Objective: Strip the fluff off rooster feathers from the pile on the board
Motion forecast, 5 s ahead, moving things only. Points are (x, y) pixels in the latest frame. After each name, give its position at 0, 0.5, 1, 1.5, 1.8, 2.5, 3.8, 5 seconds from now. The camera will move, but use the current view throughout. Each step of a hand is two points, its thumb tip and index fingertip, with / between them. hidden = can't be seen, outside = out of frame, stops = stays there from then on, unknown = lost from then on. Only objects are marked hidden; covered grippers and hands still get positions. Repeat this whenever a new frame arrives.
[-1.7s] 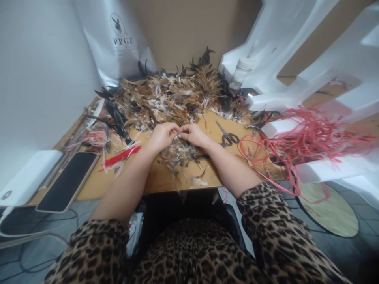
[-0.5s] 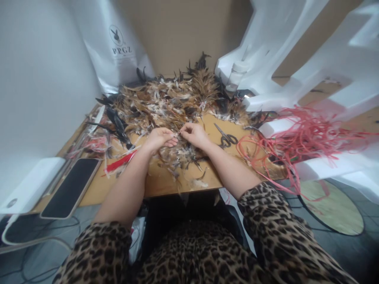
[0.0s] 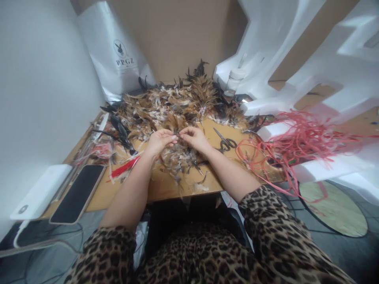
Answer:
bunch of brown rooster feathers: (176, 128) (180, 125) (180, 126) (179, 126) (178, 126) (179, 125) (178, 126) (236, 111)
left hand: (177, 138)/(173, 135) (177, 137)/(177, 135) (180, 139)/(176, 138) (180, 139)/(176, 138) (179, 138)/(175, 137) (178, 137)/(174, 137) (177, 133)/(173, 137) (170, 131)/(169, 129)
right hand: (180, 136)/(180, 135) (180, 134)/(182, 135) (178, 135)/(182, 136) (179, 135)/(182, 135) (181, 137)/(182, 137) (178, 136)/(182, 135) (179, 135)/(179, 136) (236, 114)/(239, 117)

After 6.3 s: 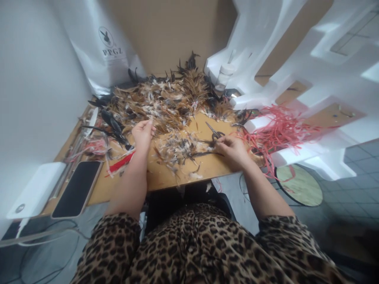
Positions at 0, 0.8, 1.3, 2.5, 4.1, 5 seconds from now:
brown rooster feather: hidden hidden hidden hidden (191, 140) (181, 131)
left hand: (152, 121)/(152, 123) (155, 122)/(155, 125) (154, 120)/(155, 124) (161, 122)/(162, 126) (176, 132)/(174, 135) (176, 135)/(177, 130)
right hand: (218, 143)/(217, 143) (202, 147)/(204, 136) (220, 141)/(218, 140) (219, 144)/(217, 145) (199, 142)/(197, 139) (187, 135)/(185, 135)

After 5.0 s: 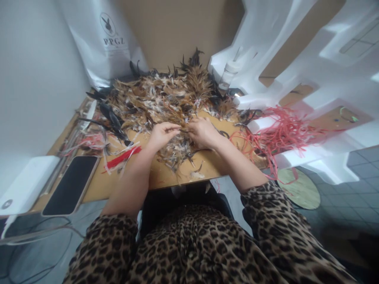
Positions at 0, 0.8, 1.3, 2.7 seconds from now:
heap of stripped feather fluff: (177, 151) (177, 151) (177, 151) (187, 148)
brown rooster feather: (184, 129) (174, 122) (185, 120) (199, 116)
left hand: (179, 132)/(180, 127) (170, 120)/(169, 121) (157, 168)/(155, 172) (203, 164)/(202, 135)
right hand: (190, 133)/(188, 133) (179, 116)/(183, 122) (188, 115)/(191, 121) (207, 107)/(206, 114)

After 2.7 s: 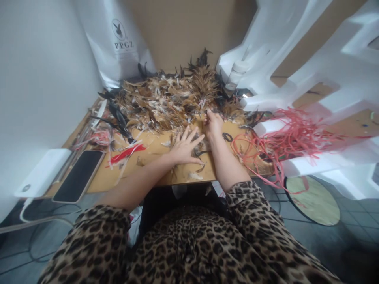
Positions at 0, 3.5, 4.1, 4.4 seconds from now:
brown rooster feather: (201, 117) (197, 121) (182, 121) (193, 118)
left hand: (202, 165)/(203, 136) (146, 230)/(149, 235) (172, 129)/(174, 127) (171, 148)/(169, 133)
right hand: (209, 107)/(209, 115) (203, 112)/(206, 118) (190, 117)/(194, 124) (196, 112)/(202, 120)

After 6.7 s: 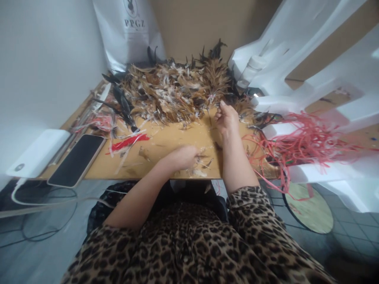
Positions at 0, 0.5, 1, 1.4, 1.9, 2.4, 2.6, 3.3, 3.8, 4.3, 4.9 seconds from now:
brown rooster feather: (213, 113) (212, 113) (212, 113) (210, 113) (192, 115) (184, 111) (178, 111) (170, 102) (155, 98) (156, 99) (159, 100)
small clump of pale feather scraps: (200, 171) (205, 165) (190, 180) (174, 196) hidden hidden hidden hidden hidden hidden hidden
left hand: (196, 160)/(197, 161) (209, 167)/(217, 149) (211, 156)/(214, 155) (177, 185)/(176, 188) unknown
right hand: (221, 99)/(225, 110) (221, 99)/(224, 110) (222, 100)/(224, 110) (217, 101)/(222, 111) (198, 110)/(203, 117) (187, 107)/(193, 113) (180, 106)/(187, 112) (173, 101)/(175, 105) (184, 113)/(180, 113) (189, 110)/(184, 106) (178, 123)/(177, 121)

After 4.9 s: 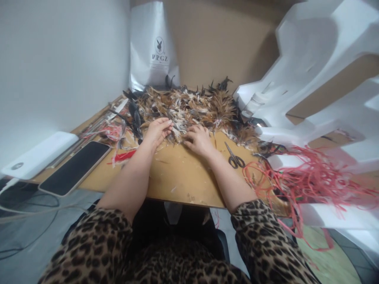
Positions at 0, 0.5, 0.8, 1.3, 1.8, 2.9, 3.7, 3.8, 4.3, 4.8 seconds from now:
brown rooster feather: (170, 118) (182, 128) (183, 128) (186, 126) (188, 128) (168, 117) (173, 119) (173, 119) (175, 120) (177, 122)
left hand: (173, 123)/(170, 121) (181, 132)/(180, 132) (183, 133)/(181, 132) (188, 131)/(184, 130) (188, 135)/(186, 134) (170, 120)/(168, 121) (176, 127)/(174, 127) (176, 127)/(174, 127) (177, 127)/(175, 127) (179, 130)/(178, 130)
right hand: (185, 141)/(183, 139) (196, 129)/(192, 129) (195, 130)/(192, 128) (192, 126)/(193, 133) (190, 129)/(192, 133) (180, 136)/(183, 132) (201, 131)/(195, 128) (198, 130)/(194, 127) (182, 143)/(179, 143) (197, 127)/(198, 125)

